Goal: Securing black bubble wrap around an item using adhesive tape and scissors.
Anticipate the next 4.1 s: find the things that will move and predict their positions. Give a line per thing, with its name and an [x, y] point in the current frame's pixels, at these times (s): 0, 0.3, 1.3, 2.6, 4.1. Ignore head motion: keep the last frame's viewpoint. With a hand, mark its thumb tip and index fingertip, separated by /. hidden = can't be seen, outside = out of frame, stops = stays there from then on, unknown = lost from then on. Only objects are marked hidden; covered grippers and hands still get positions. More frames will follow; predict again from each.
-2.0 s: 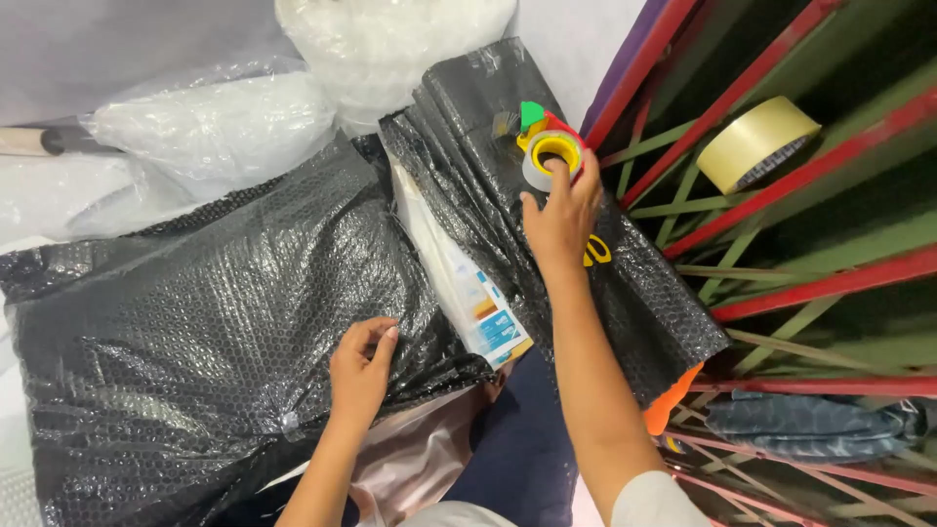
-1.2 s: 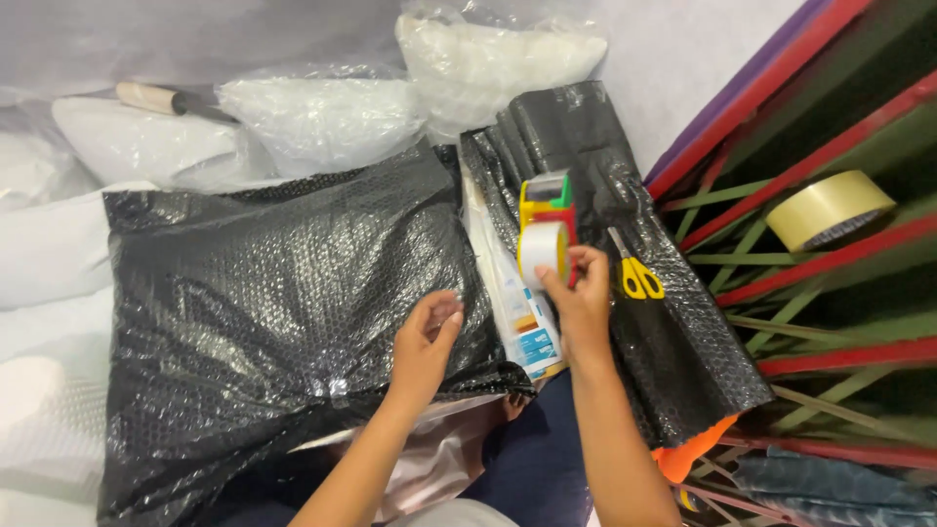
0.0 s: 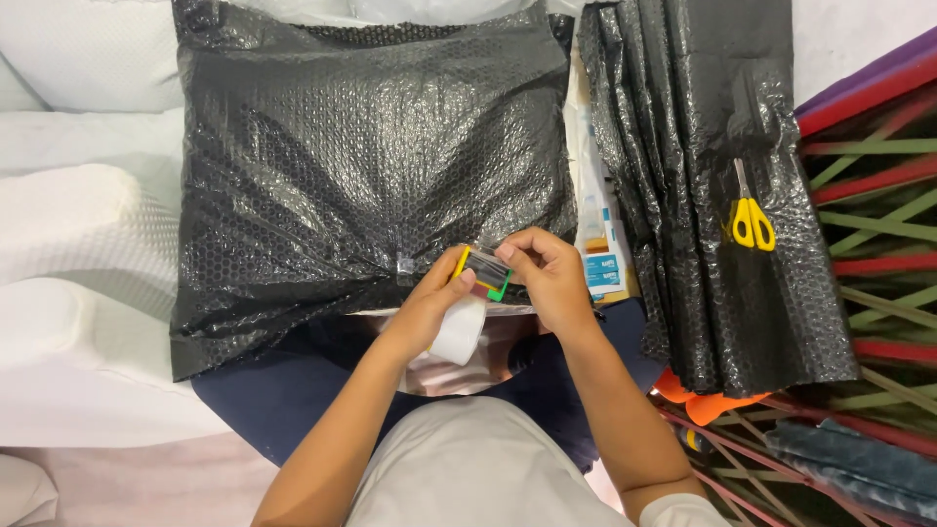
red, yellow and green tape dispenser: [471, 303] [471, 305] [464, 315] [454, 241] [438, 249]
yellow-handled scissors: [748, 212] [748, 212] [748, 212] [760, 223] [528, 207]
left hand: [472, 276]/[483, 255] [478, 281]/[483, 259] [484, 270]/[482, 269] [468, 193]/[455, 165] [458, 198]/[479, 168]
right hand: [504, 248]/[503, 252] [512, 239]/[506, 248] [499, 246]/[500, 257] [774, 245]/[786, 241] [538, 222]/[540, 222]

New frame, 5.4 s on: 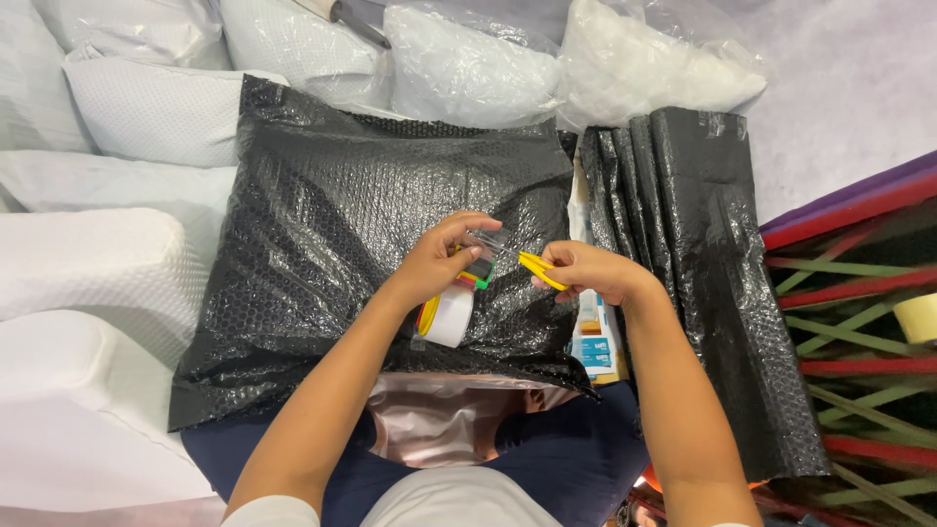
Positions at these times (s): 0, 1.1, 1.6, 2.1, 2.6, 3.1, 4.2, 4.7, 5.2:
red, yellow and green tape dispenser: [455, 297] [455, 302] [454, 295] [557, 266] [669, 265] [722, 240] [713, 279] stops
yellow-handled scissors: [531, 263] [521, 264] [681, 297] [719, 327] [738, 342] stops
small piece of clear tape: hidden [489, 232] [469, 213] [567, 169] [676, 182] [646, 172] [552, 372] [608, 394] hidden
left hand: [478, 255]/[500, 228] [481, 260]/[503, 222] [469, 246]/[468, 200] [570, 202]/[555, 154] [682, 205]/[664, 170] [642, 174]/[637, 158] [520, 362]/[541, 374] [548, 387]/[555, 357] [540, 385]/[539, 364]
right hand: [539, 276]/[544, 277] [534, 275]/[541, 279] [671, 318]/[685, 319] [716, 346]/[725, 351] [686, 283]/[704, 272] [691, 254]/[764, 240] [562, 370]/[555, 374] [607, 404]/[629, 398] [574, 387]/[594, 383]

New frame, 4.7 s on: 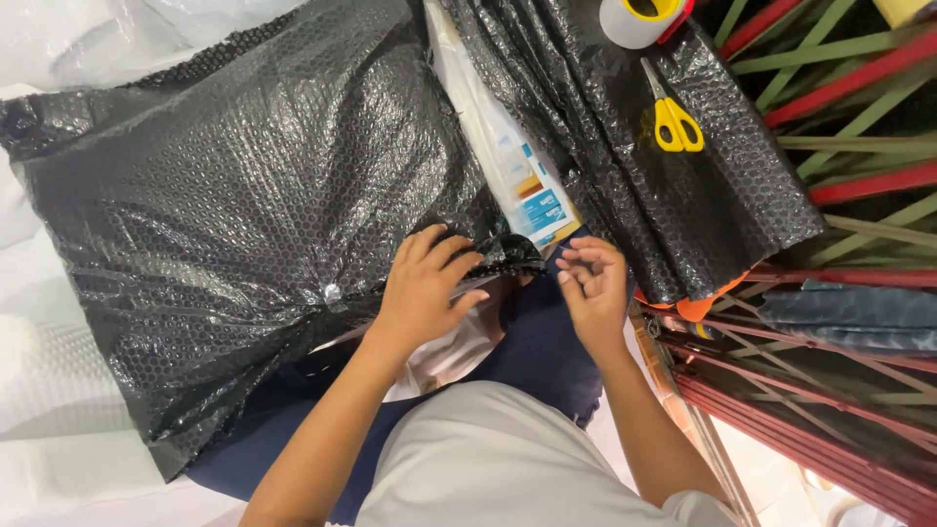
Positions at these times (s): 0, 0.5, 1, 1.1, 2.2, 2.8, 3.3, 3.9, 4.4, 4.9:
small piece of clear tape: [558, 261] hidden hidden hidden hidden hidden hidden hidden [503, 200] [480, 197]
left hand: [486, 293]/[480, 258] [486, 285]/[477, 261] [480, 269]/[472, 248] [474, 262]/[465, 248] [493, 232]/[486, 207] [478, 207]/[466, 200] [475, 198]/[463, 194] [474, 195]/[465, 193] stops
right hand: [562, 270]/[582, 253] [527, 262]/[543, 249] [510, 235]/[536, 219] [505, 231]/[534, 212] [503, 220]/[526, 207] [489, 206]/[518, 194] [492, 210]/[519, 190] [487, 211]/[513, 191] [510, 189]/[513, 189] [484, 194]/[485, 186]

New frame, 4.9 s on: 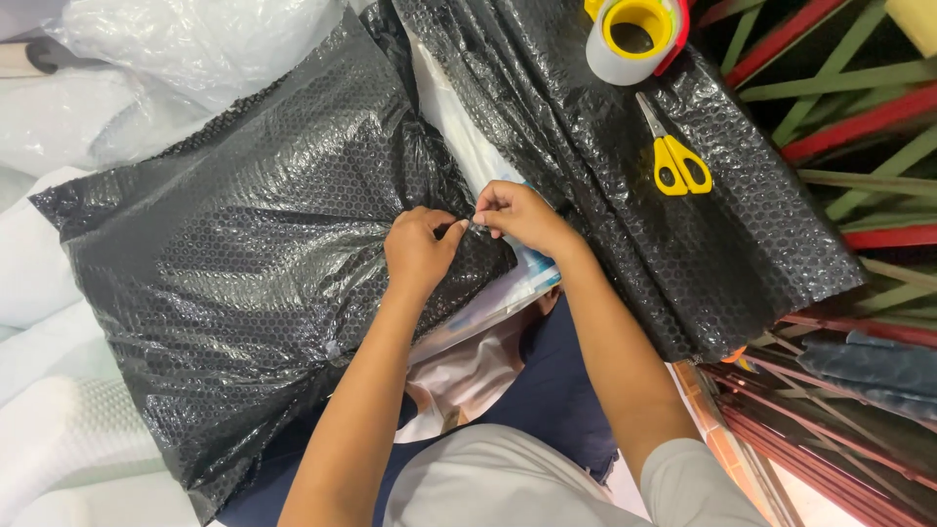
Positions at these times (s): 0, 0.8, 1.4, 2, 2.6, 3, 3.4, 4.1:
left hand: [458, 226]/[451, 224] [461, 225]/[452, 223] [466, 231]/[455, 227] [459, 240]/[452, 230] [467, 246]/[463, 224] [468, 274]/[477, 208] [474, 287]/[486, 211] [478, 285]/[477, 238]
right hand: [479, 221]/[480, 213] [482, 232]/[481, 213] [480, 234]/[483, 206] [483, 229]/[488, 192] [532, 258]/[531, 222] [549, 288]/[539, 262] [529, 281]/[533, 258] [523, 269]/[541, 243]

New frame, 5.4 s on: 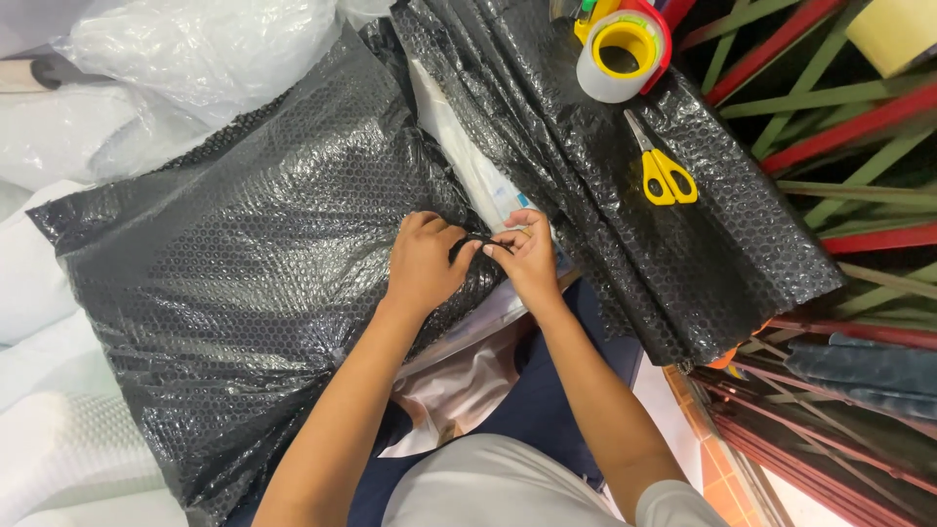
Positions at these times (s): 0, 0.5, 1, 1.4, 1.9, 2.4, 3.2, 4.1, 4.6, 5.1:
small piece of clear tape: hidden hidden hidden [496, 239] [482, 241] [472, 232] [475, 240] [476, 234] [488, 218] [487, 233]
right hand: [486, 249]/[516, 218] [480, 245]/[501, 213] [489, 244]/[508, 218] [504, 232]/[509, 226] [487, 237]/[484, 228] [482, 240]/[479, 230] [481, 243]/[479, 228] [478, 233]/[484, 219] [493, 218]/[498, 211] [492, 231]/[490, 223]

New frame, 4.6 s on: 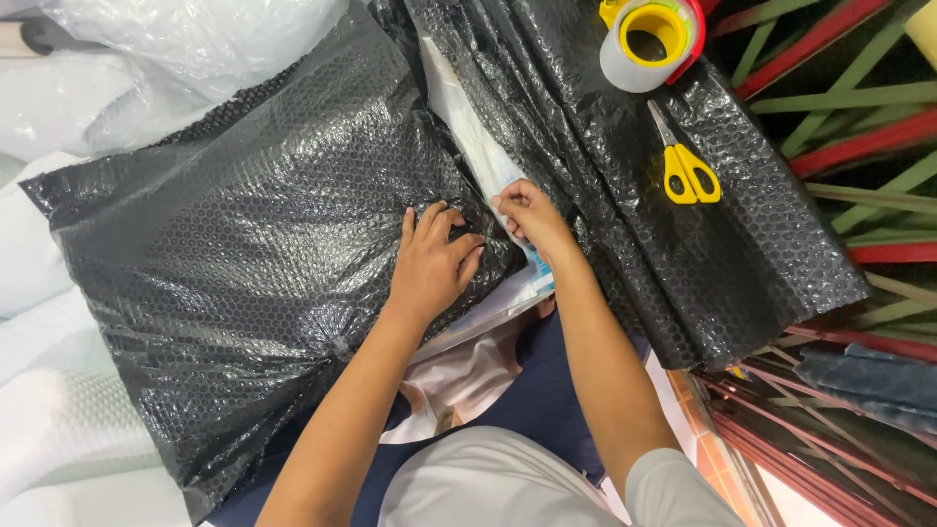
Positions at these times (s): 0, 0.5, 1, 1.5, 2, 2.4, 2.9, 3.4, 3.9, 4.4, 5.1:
package wrapped in black bubble wrap: [274, 246] [272, 248] [267, 250] [270, 267] [272, 273] [262, 295] [221, 314] [224, 302] [226, 303] [235, 289] [252, 273]
small piece of clear tape: [490, 206] [489, 222] [491, 227] hidden hidden hidden hidden hidden hidden hidden hidden
left hand: [478, 250]/[477, 243] [479, 249]/[478, 238] [480, 247]/[482, 234] [314, 283]/[312, 266] [213, 434]/[193, 412] [209, 448]/[180, 423] [221, 500]/[217, 471] [253, 484]/[254, 466] [208, 449]/[222, 442] [194, 448]/[214, 440] [211, 421]/[234, 417]
right hand: [496, 207]/[501, 200] [493, 221]/[492, 212] [500, 230]/[493, 222] [450, 284]/[451, 249] [456, 244]/[452, 212] [415, 291]/[394, 274] [307, 430]/[287, 444] [304, 441]/[288, 440] [267, 443]/[243, 433] [295, 418]/[285, 405] [270, 422]/[261, 408]

